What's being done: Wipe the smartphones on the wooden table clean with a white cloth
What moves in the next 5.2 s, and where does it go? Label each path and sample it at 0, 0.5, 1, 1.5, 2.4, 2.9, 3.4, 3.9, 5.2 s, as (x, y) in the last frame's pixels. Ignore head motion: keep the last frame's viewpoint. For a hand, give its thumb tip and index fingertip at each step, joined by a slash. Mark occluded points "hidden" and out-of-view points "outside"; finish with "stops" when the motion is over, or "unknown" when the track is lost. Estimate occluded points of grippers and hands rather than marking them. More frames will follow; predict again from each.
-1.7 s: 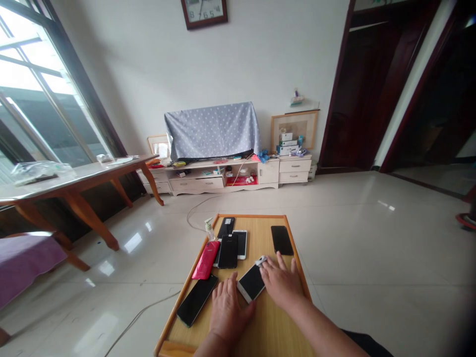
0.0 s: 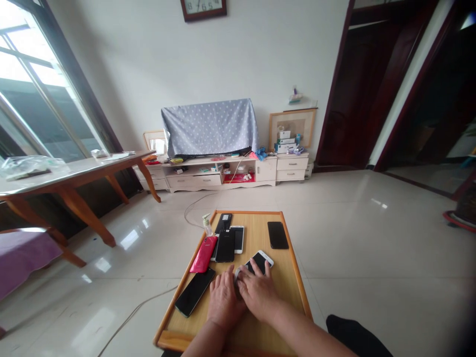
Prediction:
small white cloth: (242, 272) (239, 278) (242, 272) (246, 274) (237, 279) (240, 273) (254, 278) (256, 279) (278, 253)
left hand: (241, 290)/(233, 267) (238, 290)/(233, 266) (240, 290)/(234, 267) (240, 292)/(234, 268) (236, 292)/(233, 269) (238, 289)/(234, 267) (244, 292)/(235, 268) (247, 294)/(240, 273) (250, 277)/(247, 282)
right hand: (242, 278)/(236, 272) (239, 286)/(233, 277) (244, 276)/(240, 268) (248, 283)/(244, 274) (241, 287)/(234, 279) (241, 281)/(237, 273) (255, 293)/(253, 277) (260, 291)/(255, 278) (281, 252)/(279, 255)

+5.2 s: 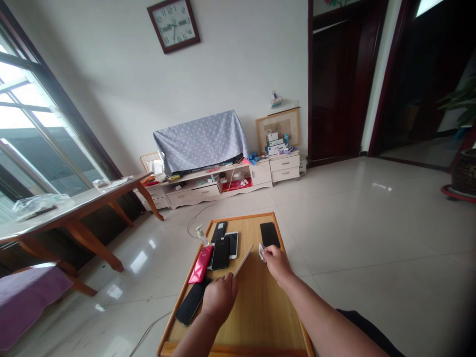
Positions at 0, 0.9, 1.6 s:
white and gold smartphone: (243, 263) (240, 273) (241, 280)
small white cloth: (262, 253) (258, 258) (245, 272)
left hand: (234, 279)/(234, 284) (238, 290)/(227, 275) (243, 287)/(237, 266)
right hand: (264, 252)/(263, 254) (262, 258)/(259, 257) (248, 270)/(248, 272)

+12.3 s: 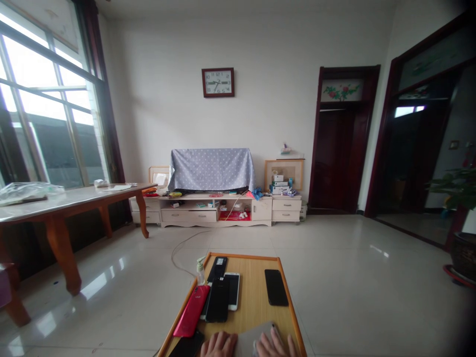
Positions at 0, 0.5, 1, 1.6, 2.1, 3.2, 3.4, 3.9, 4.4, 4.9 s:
small white cloth: hidden hidden hidden (261, 329) (243, 349) (252, 328) (268, 320) (266, 318) (263, 321) (250, 336)

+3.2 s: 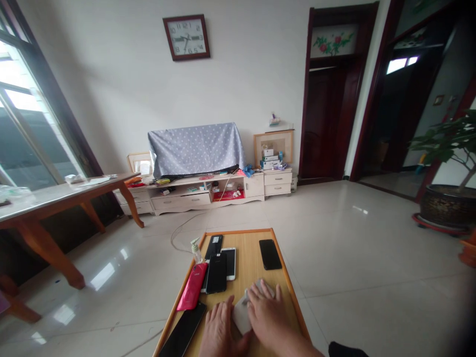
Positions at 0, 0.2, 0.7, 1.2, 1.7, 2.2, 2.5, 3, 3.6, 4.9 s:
white and gold smartphone: (249, 308) (251, 307) (251, 306) (250, 306) (253, 303) (250, 301) (252, 297) (249, 299) (250, 298) (254, 299)
small white cloth: (247, 297) (262, 287) (260, 285) (256, 288) (246, 303) (252, 288) (235, 308) (255, 280) (253, 290) (260, 303)
left hand: (243, 333)/(233, 299) (244, 332)/(235, 301) (244, 331)/(237, 303) (245, 331)/(237, 304) (240, 330)/(237, 305) (242, 328)/(235, 301) (236, 323)/(232, 296) (239, 325)/(233, 296) stops
right hand: (251, 303)/(246, 290) (263, 294)/(261, 280) (260, 301)/(256, 286) (256, 301)/(253, 288) (247, 308)/(242, 295) (255, 293)/(252, 282) (234, 318)/(228, 303) (255, 287)/(254, 275) (251, 299)/(251, 285) (260, 314)/(258, 298)

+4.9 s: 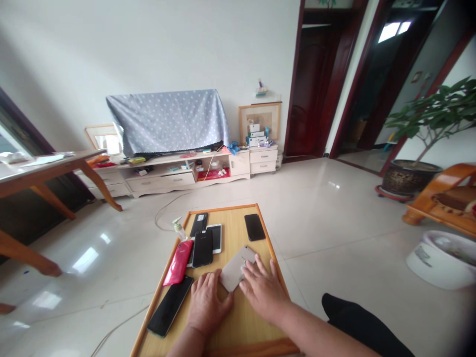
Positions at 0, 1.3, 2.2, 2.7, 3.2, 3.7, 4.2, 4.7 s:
small white cloth: (243, 272) (226, 277) (231, 262) (239, 260) (239, 271) (230, 279) (221, 283) (219, 284)
right hand: (243, 282)/(241, 268) (228, 278)/(226, 265) (230, 265)/(228, 256) (237, 270)/(236, 258) (240, 284)/(236, 269) (231, 287)/(229, 272) (220, 293)/(213, 290) (218, 295)/(212, 296)

